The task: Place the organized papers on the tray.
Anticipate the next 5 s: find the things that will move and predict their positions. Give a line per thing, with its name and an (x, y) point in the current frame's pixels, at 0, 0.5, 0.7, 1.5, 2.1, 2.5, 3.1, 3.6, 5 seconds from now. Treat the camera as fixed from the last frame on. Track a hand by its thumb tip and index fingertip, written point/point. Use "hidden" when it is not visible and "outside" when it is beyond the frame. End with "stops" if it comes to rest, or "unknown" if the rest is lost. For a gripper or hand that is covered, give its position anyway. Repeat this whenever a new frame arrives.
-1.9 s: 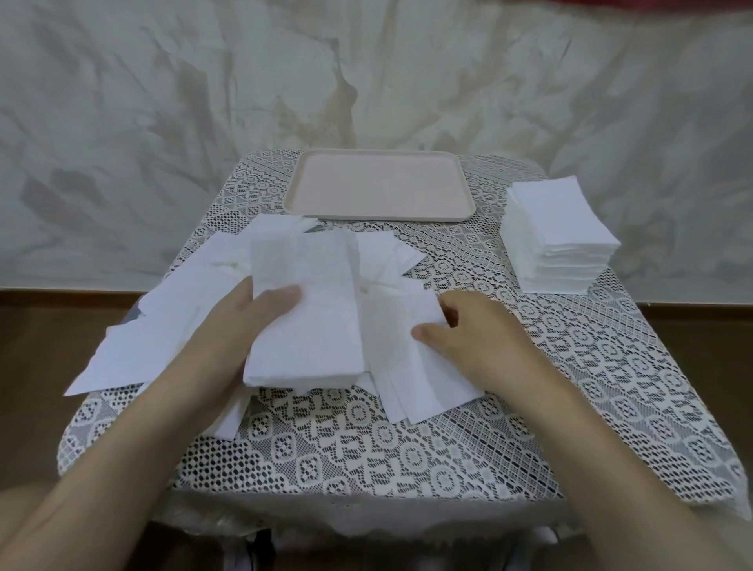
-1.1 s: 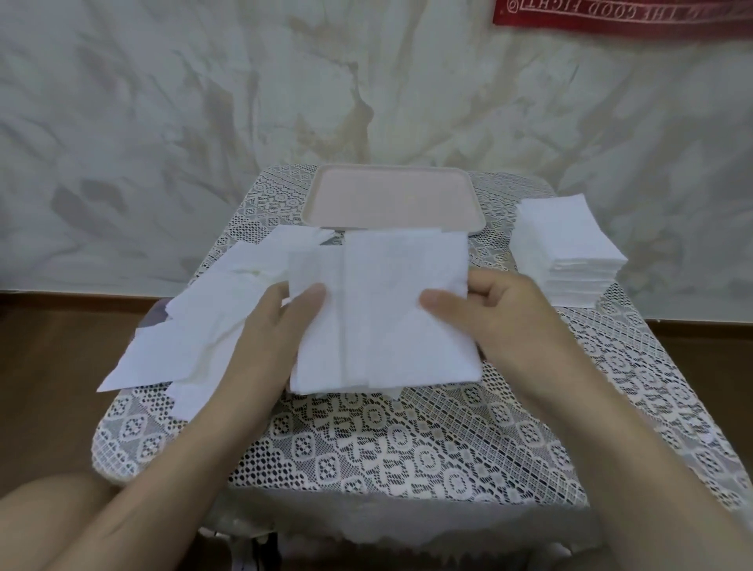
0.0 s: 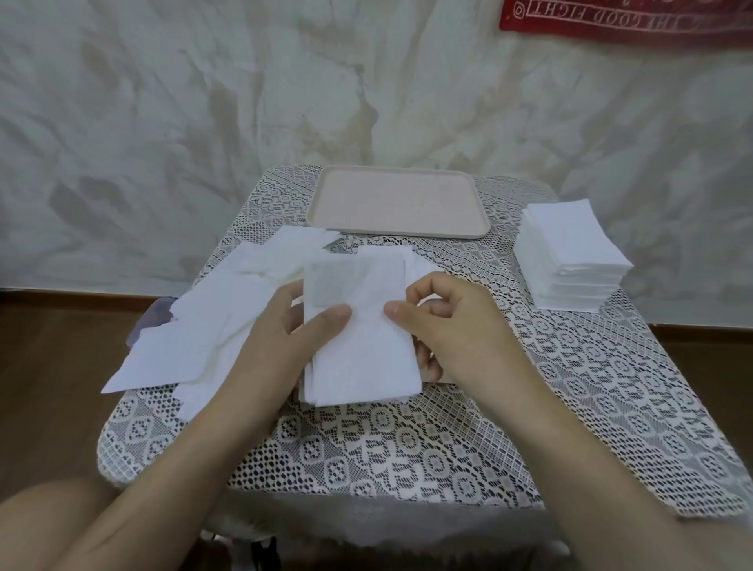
thick stack of white paper napkins: (359, 328) (319, 301) (317, 301) (326, 304) (304, 313) (326, 312) (328, 315) (328, 318) (366, 328)
few white paper napkins: hidden (390, 277) (387, 275) (415, 314) (400, 309) (419, 340) (437, 332) (430, 331) (431, 299)
left hand: (349, 310)/(330, 284) (314, 287)/(311, 280) (303, 290)/(308, 282) (316, 292)/(323, 282) (296, 282)/(297, 276) (327, 302)/(323, 286) (317, 298)/(326, 285) (319, 300)/(321, 286) (358, 299)/(344, 279)
right hand: (390, 305)/(404, 318) (394, 293)/(401, 269) (393, 289)/(389, 286) (467, 325)/(437, 326) (425, 306)/(436, 315) (439, 329)/(455, 331) (459, 293)/(470, 305) (430, 313)/(449, 321) (436, 300)/(438, 273)

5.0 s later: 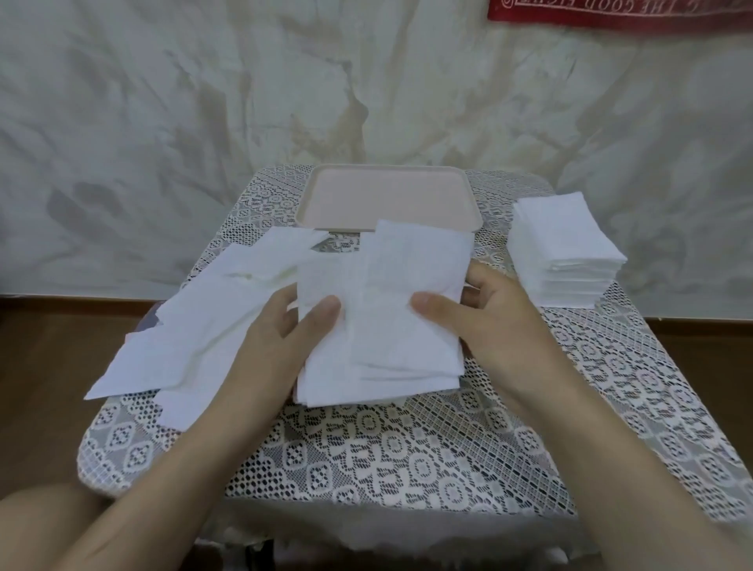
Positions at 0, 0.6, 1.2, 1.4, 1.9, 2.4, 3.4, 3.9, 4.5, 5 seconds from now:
thick stack of white paper napkins: (347, 330) (357, 329) (360, 327) (365, 326) (367, 327) (371, 328) (369, 328) (374, 327) (371, 326) (362, 305)
few white paper napkins: (412, 299) (392, 314) (403, 304) (392, 323) (385, 329) (401, 341) (399, 333) (385, 333) (376, 329) hidden
left hand: (335, 300)/(326, 280) (331, 296)/(333, 274) (344, 288)/(336, 273) (344, 287)/(336, 271) (330, 294)/(339, 279) (335, 294)/(337, 276) (334, 298)/(337, 274) (338, 299)/(336, 276) (343, 302)/(340, 274) (342, 290)/(340, 270)
right hand: (416, 300)/(418, 272) (414, 315)/(412, 310) (431, 300)/(438, 308) (423, 310)/(439, 323) (430, 299)/(430, 322) (417, 312)/(429, 330) (418, 305)/(435, 319) (414, 300)/(420, 314) (400, 292)/(421, 300) (378, 334)/(383, 315)

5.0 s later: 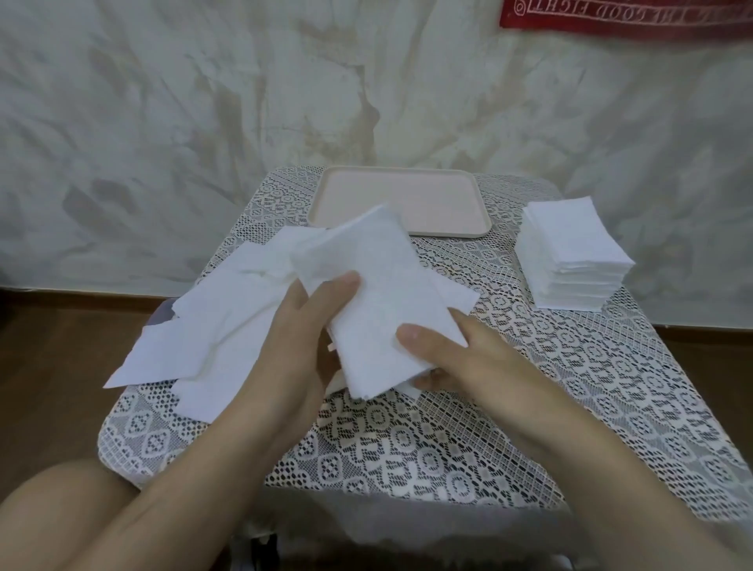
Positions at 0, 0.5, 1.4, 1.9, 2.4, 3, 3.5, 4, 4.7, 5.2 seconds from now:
thick stack of white paper napkins: (376, 301) (432, 374) (428, 404) (438, 391) (448, 378) (472, 361) (558, 347) (603, 352) (622, 337) (622, 333)
left hand: (358, 286)/(355, 267) (399, 412)/(372, 312) unknown
right hand: (394, 328)/(395, 312) (462, 404)/(468, 335) (438, 472)/(457, 352) unknown

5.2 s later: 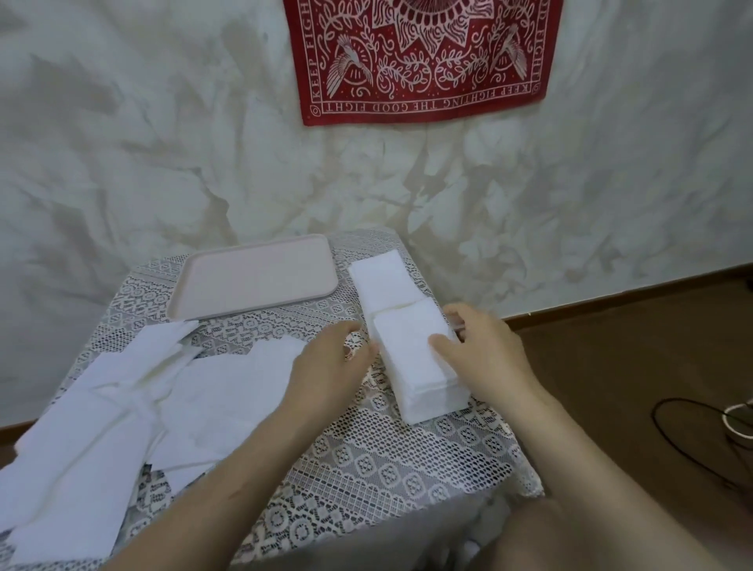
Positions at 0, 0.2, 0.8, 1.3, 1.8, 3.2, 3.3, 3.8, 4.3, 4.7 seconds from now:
thin stack of white paper napkins: (88, 483) (88, 483) (88, 483) (81, 486) (125, 472) (164, 434) (164, 434) (171, 433) (171, 432) (177, 438)
left hand: (375, 335)/(363, 317) (330, 340)/(318, 309) (138, 415)/(120, 382) (106, 417)/(112, 403) (162, 412)/(161, 382) (159, 396)/(190, 403) (152, 402)/(196, 399) (161, 400)/(205, 397) (171, 404)/(217, 403) (183, 412)/(210, 411)
right hand: (433, 333)/(439, 310) (407, 323)/(414, 297) (194, 385)/(209, 349) (161, 416)/(167, 392) (179, 411)/(177, 399) (219, 404)/(215, 414) (219, 405)/(215, 420) (218, 403)/(219, 409) (204, 413)/(207, 414) (214, 413)/(215, 413)

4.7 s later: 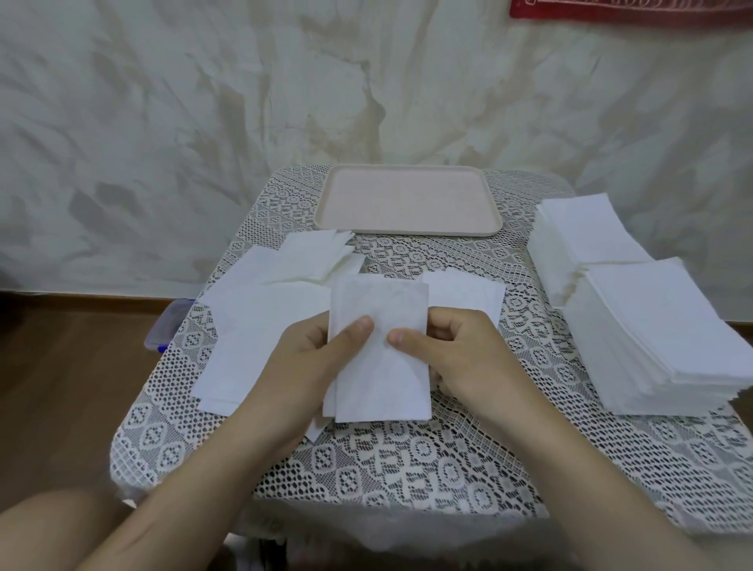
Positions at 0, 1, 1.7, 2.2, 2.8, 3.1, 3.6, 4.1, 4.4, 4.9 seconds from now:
thin stack of white paper napkins: (379, 350) (342, 323) (331, 323) (326, 314) (325, 318) (326, 317) (325, 314) (332, 318) (335, 314) (362, 326)
few white paper napkins: (465, 300) (449, 324) (426, 333) (428, 325) (431, 340) (440, 331) (434, 334) (447, 342) (449, 302) (385, 326)
left hand: (365, 323)/(382, 330) (330, 306)/(343, 296) (320, 308)/(335, 298) (312, 302)/(328, 291) (312, 303)/(329, 297) (314, 302)/(333, 293) (305, 293)/(327, 292) (311, 298)/(334, 292) (311, 295)/(340, 295) (335, 300)/(369, 309)
right hand: (393, 334)/(389, 334) (422, 343)/(433, 312) (410, 350)/(416, 353) (434, 320)/(446, 326) (442, 326)/(455, 332) (456, 320)/(467, 297) (436, 330)/(458, 339) (446, 329)/(451, 323) (462, 293)/(456, 286) (398, 307)/(395, 313)

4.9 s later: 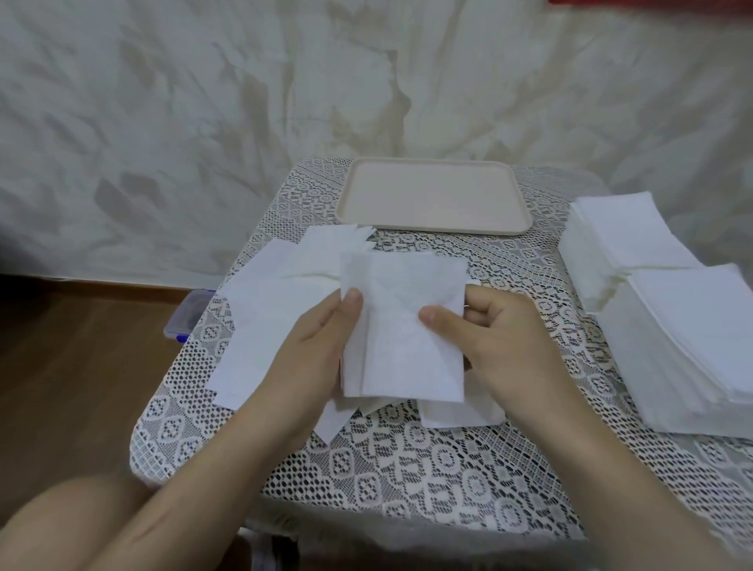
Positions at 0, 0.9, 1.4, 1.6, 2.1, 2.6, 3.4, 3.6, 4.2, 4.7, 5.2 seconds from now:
thin stack of white paper napkins: (388, 326) (360, 316) (359, 318) (354, 318) (350, 318) (351, 319) (359, 316) (358, 315) (351, 320) (346, 316) (344, 317)
few white paper napkins: hidden (452, 328) (455, 313) (461, 311) (452, 342) (457, 343) (481, 325) (492, 324) (490, 335) (472, 324) (452, 335)
left hand: (360, 298)/(394, 309) (342, 290)/(367, 299) (338, 297)/(365, 295) (334, 296)/(359, 290) (329, 298)/(353, 292) (331, 299)/(357, 296) (338, 296)/(362, 289) (339, 295)/(359, 282) (333, 300)/(353, 289) (328, 296)/(348, 286) (325, 295)/(343, 284)
right hand: (425, 308)/(422, 314) (460, 315)/(471, 323) (473, 321)/(487, 327) (483, 321)/(498, 322) (460, 357)/(481, 371) (460, 348)/(484, 352) (491, 319)/(499, 327) (503, 327)/(509, 327) (504, 334)/(508, 335) (474, 335)/(478, 340) (449, 342)/(458, 338)

